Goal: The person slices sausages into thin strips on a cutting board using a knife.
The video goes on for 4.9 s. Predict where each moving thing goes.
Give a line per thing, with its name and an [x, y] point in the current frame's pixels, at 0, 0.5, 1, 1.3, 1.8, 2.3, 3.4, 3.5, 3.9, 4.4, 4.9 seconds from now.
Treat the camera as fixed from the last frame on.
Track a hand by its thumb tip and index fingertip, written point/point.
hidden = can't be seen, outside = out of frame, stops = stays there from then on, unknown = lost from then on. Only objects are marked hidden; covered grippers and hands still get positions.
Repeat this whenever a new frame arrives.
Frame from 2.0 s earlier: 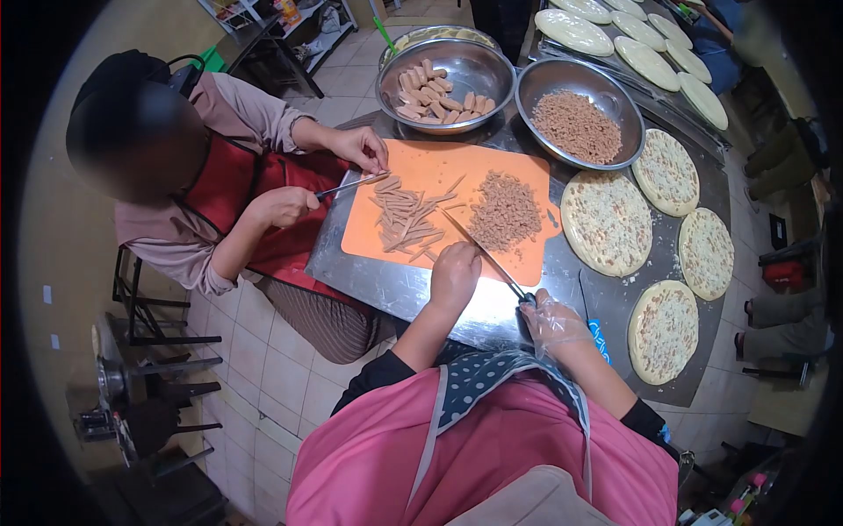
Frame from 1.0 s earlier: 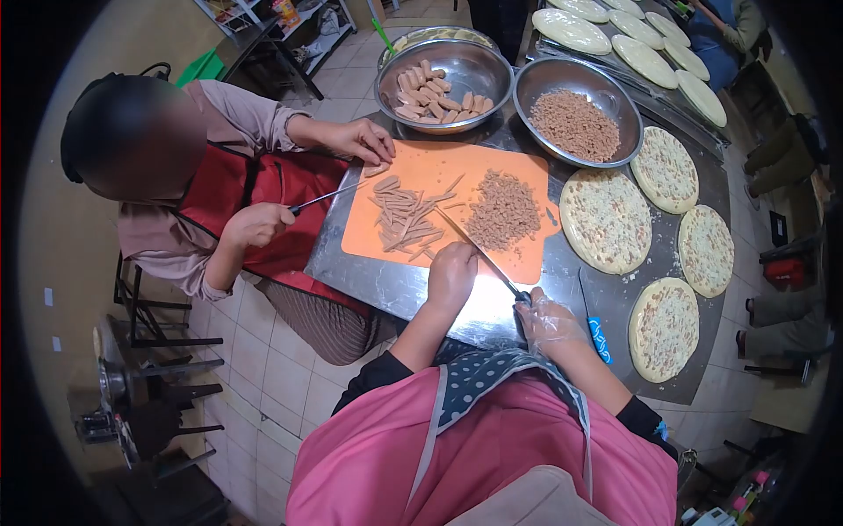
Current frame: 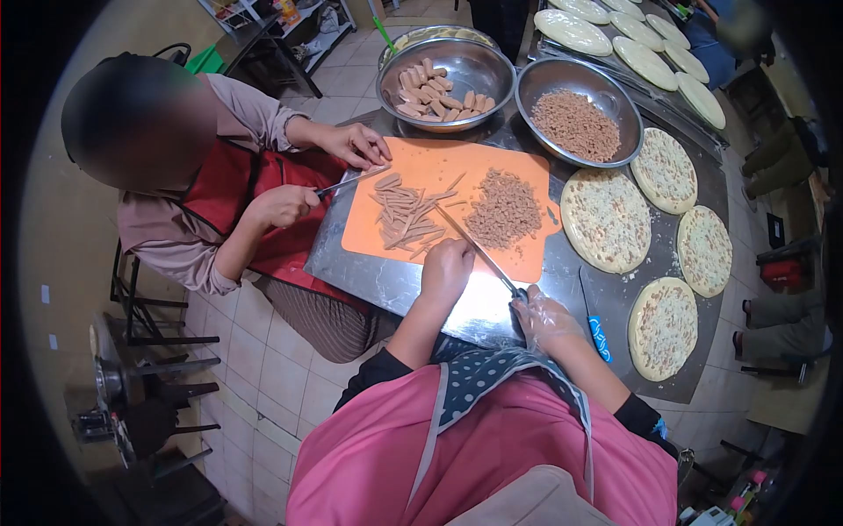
large black-handled knife: [487, 258] [487, 262] [484, 260] [505, 236] [518, 224] [543, 223] [514, 245] [515, 247] [515, 247] [507, 247] [506, 242]
bunch of sausage strips: [429, 208] [429, 208] [429, 208] [429, 208] [425, 206] [446, 192] [454, 207] [454, 208] [457, 207] [452, 221] [454, 232]
left hand: [471, 252]/[466, 253] [469, 256]/[465, 255] [468, 254]/[466, 254] [449, 236]/[453, 224] [421, 217]/[421, 204] [458, 197]/[463, 190] [474, 212]/[469, 208] [473, 212]/[468, 209] [474, 212]/[470, 208] [458, 216]/[454, 204] [463, 252]/[458, 227]
right hand: [517, 305]/[531, 302] [516, 309]/[531, 308] [513, 306]/[526, 305] [533, 284]/[541, 281] [543, 279]/[549, 286] [563, 284]/[565, 299] [540, 304]/[549, 303] [541, 306]/[544, 304] [540, 297]/[556, 299] [535, 296]/[549, 300] [533, 291]/[547, 291]

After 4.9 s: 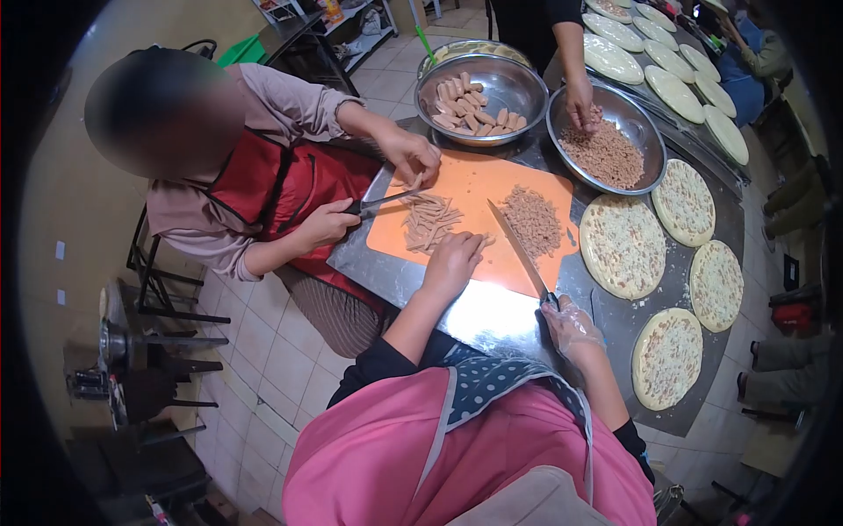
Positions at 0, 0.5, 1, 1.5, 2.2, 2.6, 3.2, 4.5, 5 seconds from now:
large black-handled knife: [524, 258] [525, 258] [525, 261] [525, 261] [524, 260] [510, 265] [517, 266] [509, 261] [506, 257]
bunch of sausage strips: [476, 243] [468, 255] [469, 257] [479, 254] [487, 254] [483, 256] [492, 251] stops
left hand: [482, 263]/[480, 238] [440, 271]/[443, 246] [455, 270]/[451, 258] [482, 268]/[477, 258] [502, 266]/[499, 243] [493, 264]/[490, 244] [504, 258]/[503, 252] [501, 258]/[500, 254] [498, 258]/[498, 256]

